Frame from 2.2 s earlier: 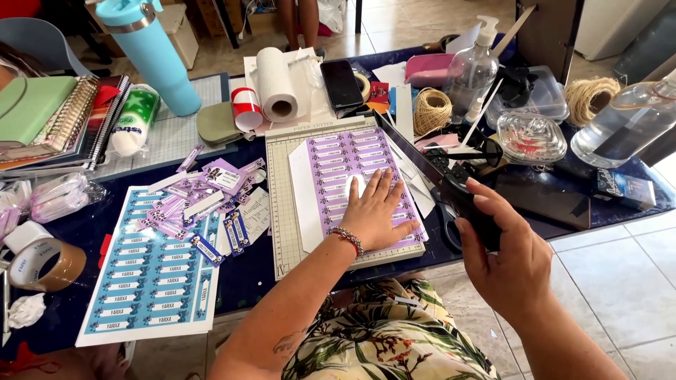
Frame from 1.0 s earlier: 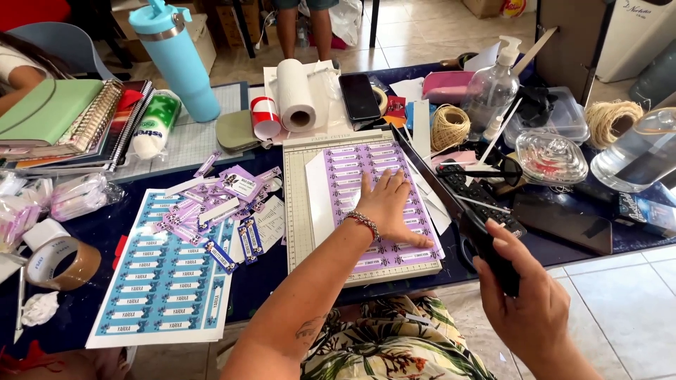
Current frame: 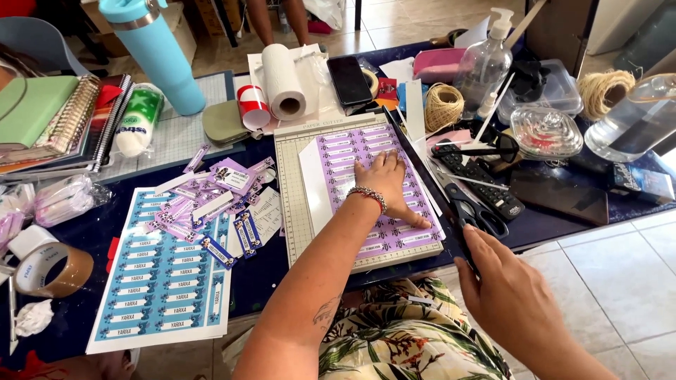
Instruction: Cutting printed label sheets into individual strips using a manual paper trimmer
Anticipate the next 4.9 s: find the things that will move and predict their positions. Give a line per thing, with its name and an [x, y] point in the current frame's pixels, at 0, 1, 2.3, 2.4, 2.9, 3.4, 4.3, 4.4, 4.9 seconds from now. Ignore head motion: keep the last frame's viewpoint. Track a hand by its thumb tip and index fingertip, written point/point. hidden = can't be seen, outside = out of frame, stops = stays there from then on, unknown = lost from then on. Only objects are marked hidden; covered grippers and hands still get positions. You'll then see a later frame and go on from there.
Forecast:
purple printed label sheet: [370, 190] [368, 190] [361, 220] [360, 222] [330, 214] [325, 199] [360, 201] [370, 196] [377, 184]
paper trimmer blade arm with black handle: [439, 203] [436, 203] [476, 161] [476, 151] [473, 119] [478, 108] [481, 115] [481, 118] [476, 132]
thin white paper offcut: hidden hidden hidden hidden hidden [436, 160] [491, 212] stops
left hand: [431, 230]/[404, 159] [431, 229]/[404, 161] [400, 221]/[348, 200] [384, 230]/[355, 203] [373, 233]/[325, 190] [481, 184]/[452, 153] [394, 225]/[382, 163] [406, 217]/[391, 158] [410, 210]/[394, 152]
right hand: [459, 265]/[467, 227] [459, 276]/[463, 239] [517, 190]/[543, 151] [518, 177]/[546, 136] [513, 131]/[549, 74] [514, 123]/[544, 66] [512, 131]/[539, 86] [514, 131]/[540, 88] [506, 157]/[533, 122]

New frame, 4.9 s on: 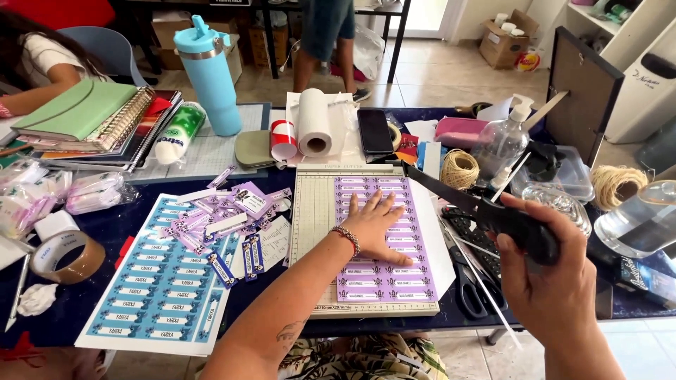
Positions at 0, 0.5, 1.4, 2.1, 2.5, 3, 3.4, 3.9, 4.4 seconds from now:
paper trimmer blade arm with black handle: [481, 209] [475, 223] [474, 242] [478, 242] [477, 242] [478, 242] [478, 242] [472, 258] [459, 276]
left hand: [411, 267]/[404, 207] [411, 265]/[405, 206] [412, 266]/[404, 206] [440, 293]/[423, 227] [443, 293]/[424, 227] [443, 291]/[425, 227] [444, 291]/[426, 228] [441, 295]/[425, 227] [438, 302]/[425, 228]
right hand: [506, 238]/[533, 211] [500, 261]/[530, 229] [496, 286]/[523, 264] [495, 286]/[520, 266] [496, 287]/[519, 268] [497, 287]/[522, 267] [497, 288]/[522, 269] [490, 311]/[512, 290] [462, 360]/[485, 331]

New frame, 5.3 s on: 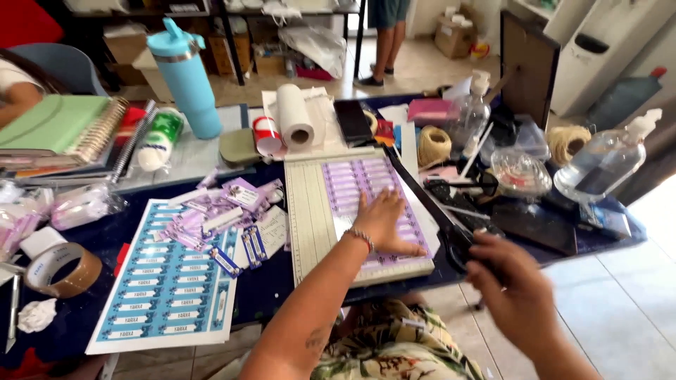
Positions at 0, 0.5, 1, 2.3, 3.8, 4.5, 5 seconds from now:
purple printed label sheet: [372, 209] [375, 210] [402, 205] [407, 200] stops
paper trimmer blade arm with black handle: [439, 216] [458, 120] [456, 111] [445, 177] [450, 183] [457, 184] [457, 183]
left hand: [426, 256]/[407, 199] [384, 243]/[370, 189] [417, 238]/[399, 185] [421, 229]/[403, 181] [423, 230]/[404, 182] [427, 239]/[404, 185] [427, 239]/[405, 188]
right hand: [473, 269]/[472, 254] [481, 119]/[491, 88] [477, 105]/[490, 78] [475, 201]/[493, 182] [476, 214]/[494, 193] stops

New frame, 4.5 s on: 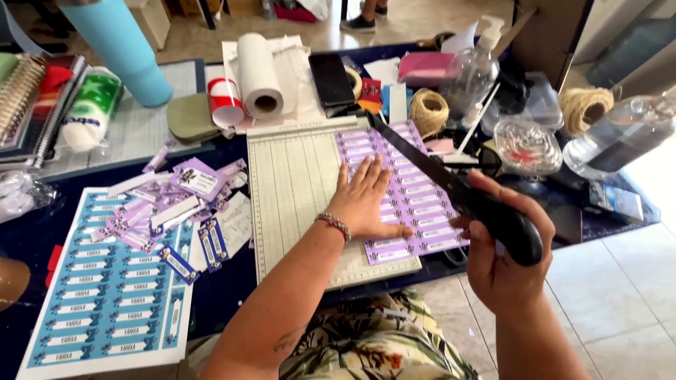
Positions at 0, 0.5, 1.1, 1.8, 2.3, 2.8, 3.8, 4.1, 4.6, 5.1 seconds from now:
purple printed label sheet: [397, 190] [397, 189] [396, 192] [394, 194] [379, 195] [379, 193] [368, 210] [323, 214] [335, 215] [333, 214]
paper trimmer blade arm with black handle: [454, 186] [455, 184] [448, 214] [430, 220] [425, 222] [418, 220] [453, 203] [447, 211] [429, 225] [423, 223]
left hand: [414, 236]/[390, 165] [415, 235]/[392, 167] [409, 242]/[387, 168] [413, 240]/[388, 166] [414, 239]/[388, 166] [413, 244]/[387, 164] [405, 256]/[364, 199] [385, 235]/[365, 222] [410, 236]/[394, 203] [406, 230]/[394, 199]
right hand: [480, 225]/[505, 198] [483, 226]/[507, 199] [470, 267]/[490, 247] [450, 287]/[458, 251] [448, 295]/[453, 263] [437, 298]/[448, 257] [488, 258]/[512, 225] [479, 264]/[500, 241] [450, 285]/[458, 272] [445, 289]/[451, 275]

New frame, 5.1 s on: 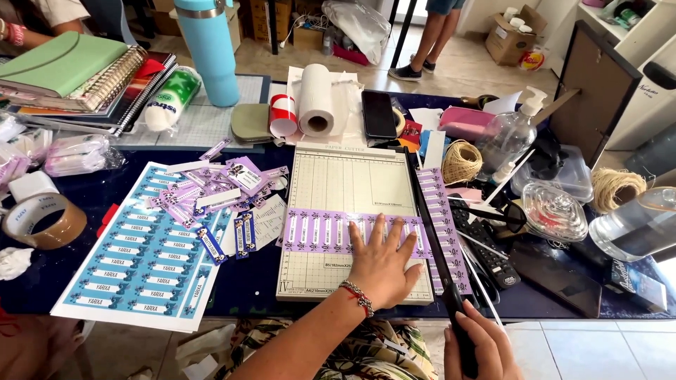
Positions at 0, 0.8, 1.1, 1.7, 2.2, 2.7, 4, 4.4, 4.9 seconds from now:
right hand: [450, 327]/[459, 314] [447, 328]/[455, 316] [446, 329]/[456, 316] [445, 326]/[454, 316] [442, 332]/[453, 314] [452, 326]/[453, 310] [450, 327]/[453, 308] [449, 327]/[452, 307] [441, 338]/[443, 317]

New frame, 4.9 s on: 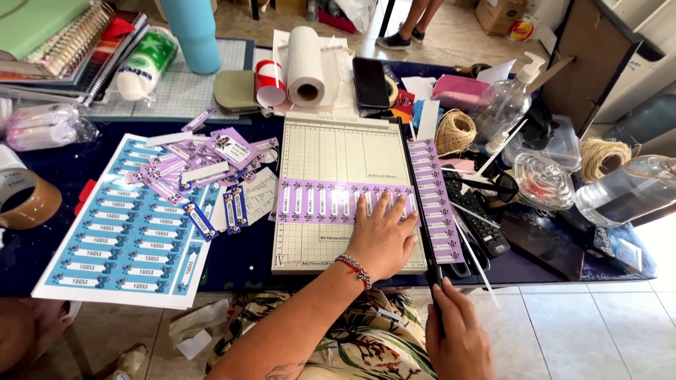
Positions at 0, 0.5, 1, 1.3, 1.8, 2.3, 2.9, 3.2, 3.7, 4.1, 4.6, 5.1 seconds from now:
purple printed label sheet: [346, 203] [352, 203] [356, 202] [356, 201] [355, 201] [356, 202] [356, 202] [356, 202] [356, 202] [354, 204] [356, 201] [364, 202]
paper trimmer blade arm with black handle: [425, 230] [435, 230] [434, 226] [433, 227] [433, 226] [433, 226] [432, 226] [433, 227] [432, 225] [428, 231] [440, 229] [437, 222]
left hand: [418, 237]/[416, 216] [409, 231]/[399, 199] [412, 231]/[408, 200] [412, 231]/[407, 200] [411, 231]/[407, 199] [411, 232]/[406, 200] [412, 232]/[407, 200] [412, 232]/[408, 200] [412, 232]/[413, 206] [411, 233]/[414, 208] [406, 222]/[400, 192] [401, 218]/[398, 194]
right hand: [435, 307]/[438, 286] [449, 295]/[450, 277] [448, 297]/[449, 280] [447, 297]/[448, 280] [446, 297]/[448, 280] [446, 297]/[448, 280] [444, 298]/[447, 281] [445, 297]/[447, 281] [445, 298]/[450, 274] [436, 307]/[441, 282] [457, 288]/[462, 271] [455, 291]/[458, 268]

